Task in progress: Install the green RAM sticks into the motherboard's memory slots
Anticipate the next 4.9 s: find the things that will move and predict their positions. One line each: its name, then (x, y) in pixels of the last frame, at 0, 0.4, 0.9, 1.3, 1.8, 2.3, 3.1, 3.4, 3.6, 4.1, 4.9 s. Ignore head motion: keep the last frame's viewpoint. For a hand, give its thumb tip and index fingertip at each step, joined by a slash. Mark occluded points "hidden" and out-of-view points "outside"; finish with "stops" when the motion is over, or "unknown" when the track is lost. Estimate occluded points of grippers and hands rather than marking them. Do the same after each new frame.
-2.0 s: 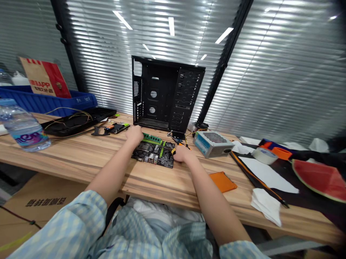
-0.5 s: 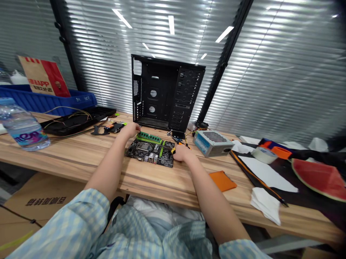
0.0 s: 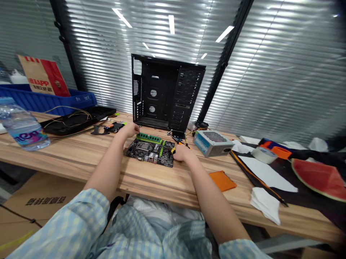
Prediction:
left hand: (137, 133)/(139, 133) (136, 135)/(138, 136) (138, 133)/(140, 133) (139, 132)/(140, 132) (138, 132)/(140, 132) (138, 132)/(140, 132) (140, 134)/(140, 132) (140, 134)/(140, 131) (147, 136)/(147, 130) (152, 137)/(153, 137) (152, 136)/(152, 137)

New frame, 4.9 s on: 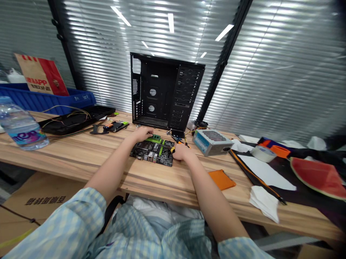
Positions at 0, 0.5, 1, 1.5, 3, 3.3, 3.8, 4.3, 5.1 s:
left hand: (151, 135)/(152, 136) (151, 135)/(151, 135) (151, 135)/(152, 136) (153, 131)/(154, 131) (149, 138)/(156, 136) (150, 140)/(156, 136) (151, 141)/(156, 136) (153, 141)/(159, 136) (152, 140)/(159, 137)

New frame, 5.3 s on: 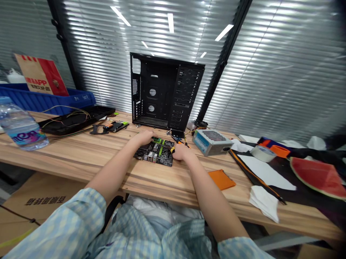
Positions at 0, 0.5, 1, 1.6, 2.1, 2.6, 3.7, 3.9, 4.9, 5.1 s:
left hand: (152, 140)/(158, 137) (152, 140)/(159, 137) (152, 140)/(159, 137) (153, 140)/(159, 137) (153, 140)/(159, 137) (152, 140)/(159, 137) (132, 136)/(139, 131) stops

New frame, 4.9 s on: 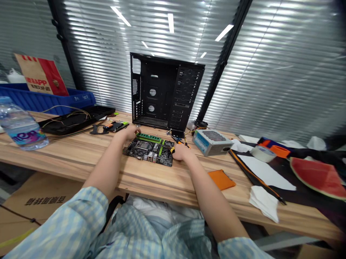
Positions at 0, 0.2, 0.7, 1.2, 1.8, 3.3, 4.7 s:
left hand: (133, 137)/(140, 133) (132, 137)/(141, 132) (137, 137)/(142, 132) (137, 137)/(142, 133) (137, 138)/(142, 133) (132, 132)/(137, 130) (140, 131)/(135, 137)

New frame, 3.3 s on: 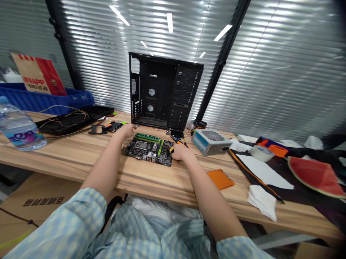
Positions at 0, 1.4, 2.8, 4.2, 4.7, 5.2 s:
left hand: (131, 132)/(136, 130) (139, 131)/(134, 137) unknown

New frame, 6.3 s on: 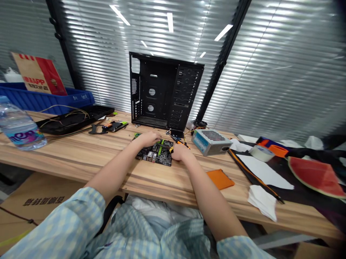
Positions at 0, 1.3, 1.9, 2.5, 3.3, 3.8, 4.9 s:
left hand: (160, 140)/(163, 141) (158, 141)/(163, 140) (135, 128)/(136, 127) (129, 132)/(128, 131) (130, 135)/(127, 134) (128, 133)/(127, 132) (140, 132)/(136, 136)

